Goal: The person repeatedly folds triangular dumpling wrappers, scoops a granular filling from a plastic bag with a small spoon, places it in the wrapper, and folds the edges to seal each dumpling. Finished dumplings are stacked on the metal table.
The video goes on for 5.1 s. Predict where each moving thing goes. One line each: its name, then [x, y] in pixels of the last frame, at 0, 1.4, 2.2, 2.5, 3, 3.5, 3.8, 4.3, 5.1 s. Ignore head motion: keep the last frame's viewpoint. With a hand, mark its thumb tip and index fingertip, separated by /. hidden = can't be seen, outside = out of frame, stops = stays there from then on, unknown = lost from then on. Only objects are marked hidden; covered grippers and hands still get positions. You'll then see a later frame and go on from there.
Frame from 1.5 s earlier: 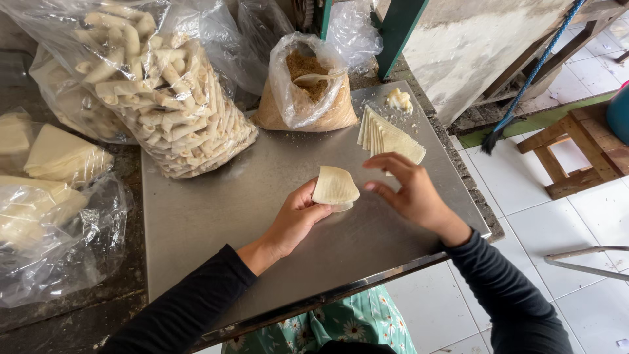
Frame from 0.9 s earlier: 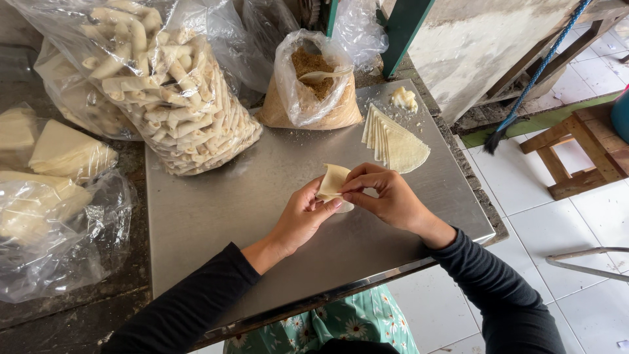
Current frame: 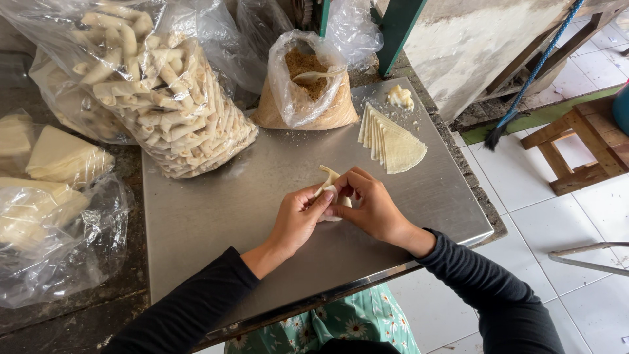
small stack of pale triangular wrappers, thinning to one: [330, 189] [332, 188] [337, 189] [336, 188] [336, 189] [334, 186] [327, 181] [325, 177] [332, 183]
pale triangular wrapper: hidden hidden [381, 151] [402, 160] [402, 160] [407, 165] [407, 165] [407, 165] hidden
left hand: [329, 193]/[339, 192] [319, 187]/[333, 179] [328, 199]/[338, 186] [327, 198]/[337, 184] [326, 199]/[337, 185] [331, 198]/[342, 188] [324, 191]/[334, 180] [324, 190]/[333, 176] [312, 182]/[330, 176]
right hand: [329, 211]/[338, 195] [398, 173]/[392, 161] [397, 152]/[386, 146] [415, 154]/[405, 148] [409, 175]/[401, 165] [340, 208]/[341, 187] [335, 202]/[332, 184] [333, 194]/[332, 178] [396, 146]/[390, 140]

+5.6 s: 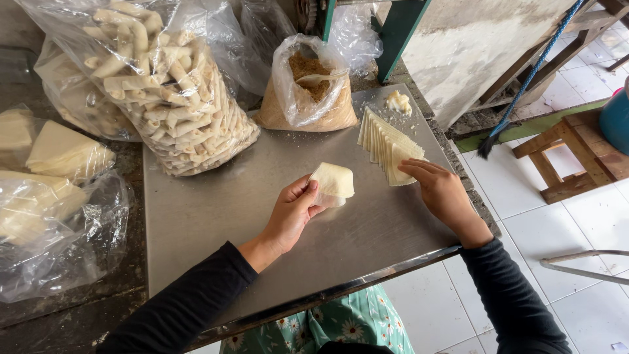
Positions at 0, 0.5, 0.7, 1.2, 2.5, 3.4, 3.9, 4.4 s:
small stack of pale triangular wrappers, thinning to one: [332, 184] [335, 185] [336, 187] [336, 187] [337, 187] [340, 211] [342, 203] [346, 201]
pale triangular wrapper: hidden hidden hidden [366, 159] [404, 168] [412, 171] hidden hidden
pale triangular wrapper: hidden hidden hidden hidden hidden [358, 206] [419, 168] [415, 179]
left hand: [315, 183]/[331, 176] [317, 183]/[336, 179] [329, 194]/[341, 180] [324, 193]/[334, 180] [325, 194]/[335, 181] [337, 203]/[339, 199] [333, 194]/[340, 196] [335, 193]/[342, 193]
right hand: [423, 176]/[401, 166] [392, 187]/[389, 167] [353, 201]/[355, 182] [388, 154]/[382, 148] [426, 188]/[403, 177] [360, 201]/[351, 197] [427, 183]/[421, 183] [433, 177]/[450, 172]

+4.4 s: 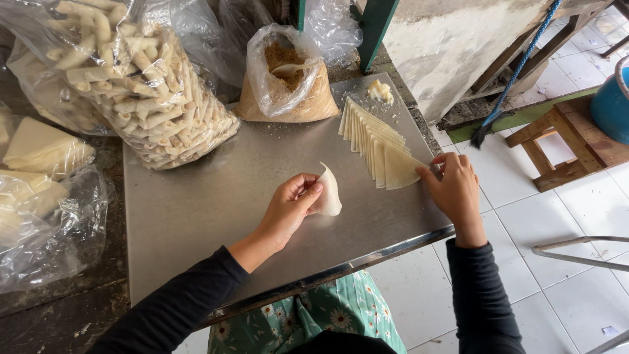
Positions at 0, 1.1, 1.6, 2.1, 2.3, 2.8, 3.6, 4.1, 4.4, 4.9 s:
small stack of pale triangular wrappers, thinning to one: [328, 193] [329, 194] [329, 195] [353, 180] [400, 166] [396, 175] [406, 173] stops
left hand: [318, 185]/[326, 185] [319, 187]/[328, 186] [320, 187]/[328, 187] [343, 180]/[348, 177] [391, 163]/[395, 157] [390, 180]/[374, 163] [401, 199]/[392, 161] [397, 217]/[392, 170] [394, 216]/[389, 170] [393, 219]/[396, 172]
right hand: [419, 168]/[437, 161] [400, 168]/[391, 165] [390, 180]/[383, 175] [406, 161]/[392, 150] [411, 154]/[396, 151] [401, 163]/[402, 155] [430, 112]/[402, 89] [387, 98]/[370, 82] [386, 97]/[371, 90] [416, 149]/[386, 142]

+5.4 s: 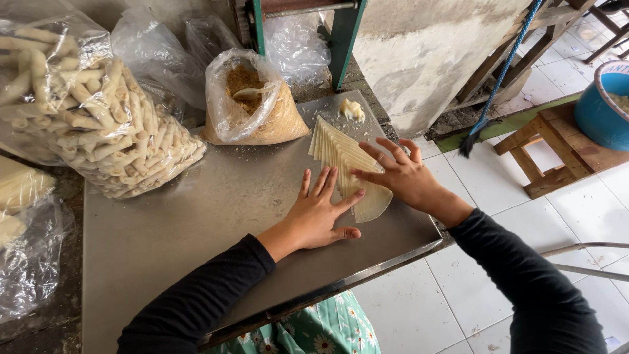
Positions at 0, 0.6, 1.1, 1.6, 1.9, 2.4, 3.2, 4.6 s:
left hand: [359, 237]/[364, 192] [360, 236]/[364, 191] [359, 235]/[365, 191] [360, 236]/[364, 190] [360, 236]/[364, 190] [361, 235]/[364, 192] [360, 232]/[364, 180] [347, 204]/[331, 161]
right hand: [383, 177]/[354, 172] [387, 172]/[352, 181] [372, 141]/[335, 155] [357, 111]/[337, 102] [352, 117]/[354, 114] [375, 142]/[341, 136] [363, 134]/[327, 142] [356, 131]/[340, 118]

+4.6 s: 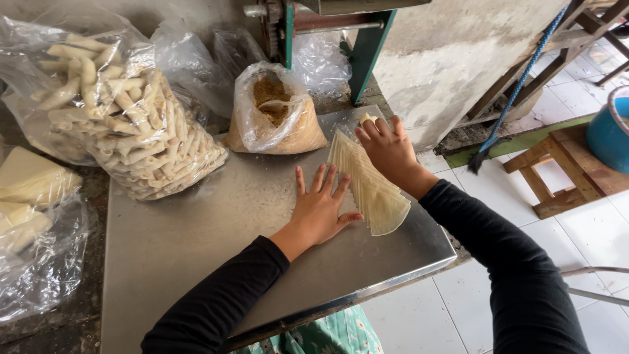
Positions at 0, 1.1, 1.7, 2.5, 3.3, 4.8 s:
small stack of pale triangular wrappers, thinning to one: [387, 211] [387, 211] [387, 211] [382, 209] [377, 214] [288, 201]
left hand: [362, 217]/[346, 174] [366, 230]/[368, 214] [368, 231]/[370, 212] [371, 232]/[366, 227] [370, 218]/[366, 216] [269, 209]/[258, 204]
right hand: [372, 145]/[357, 131] [408, 196]/[379, 181] [405, 208]/[394, 201] [409, 219]/[401, 212] [381, 229]/[383, 223] [306, 133]/[318, 112]

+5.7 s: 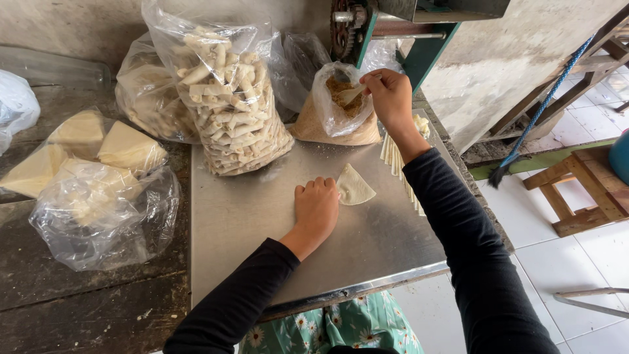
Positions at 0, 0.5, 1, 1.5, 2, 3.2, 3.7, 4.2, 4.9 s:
small pale plastic spoon: [356, 91] [368, 84] [368, 177] [363, 192] [378, 190] hidden hidden hidden hidden
left hand: [337, 194]/[330, 191] [333, 194]/[331, 188] [331, 194]/[327, 184] [332, 193]/[326, 183] [333, 193]/[328, 184] [342, 192]/[341, 195] [347, 203]/[341, 200] stops
right hand: [369, 76]/[362, 81] [401, 72]/[392, 75] [398, 164]/[387, 167] [382, 198]/[373, 192] [397, 198]/[391, 193] [370, 196]/[373, 194] [361, 196]/[364, 181] [374, 195]/[370, 190] [353, 192]/[351, 187]

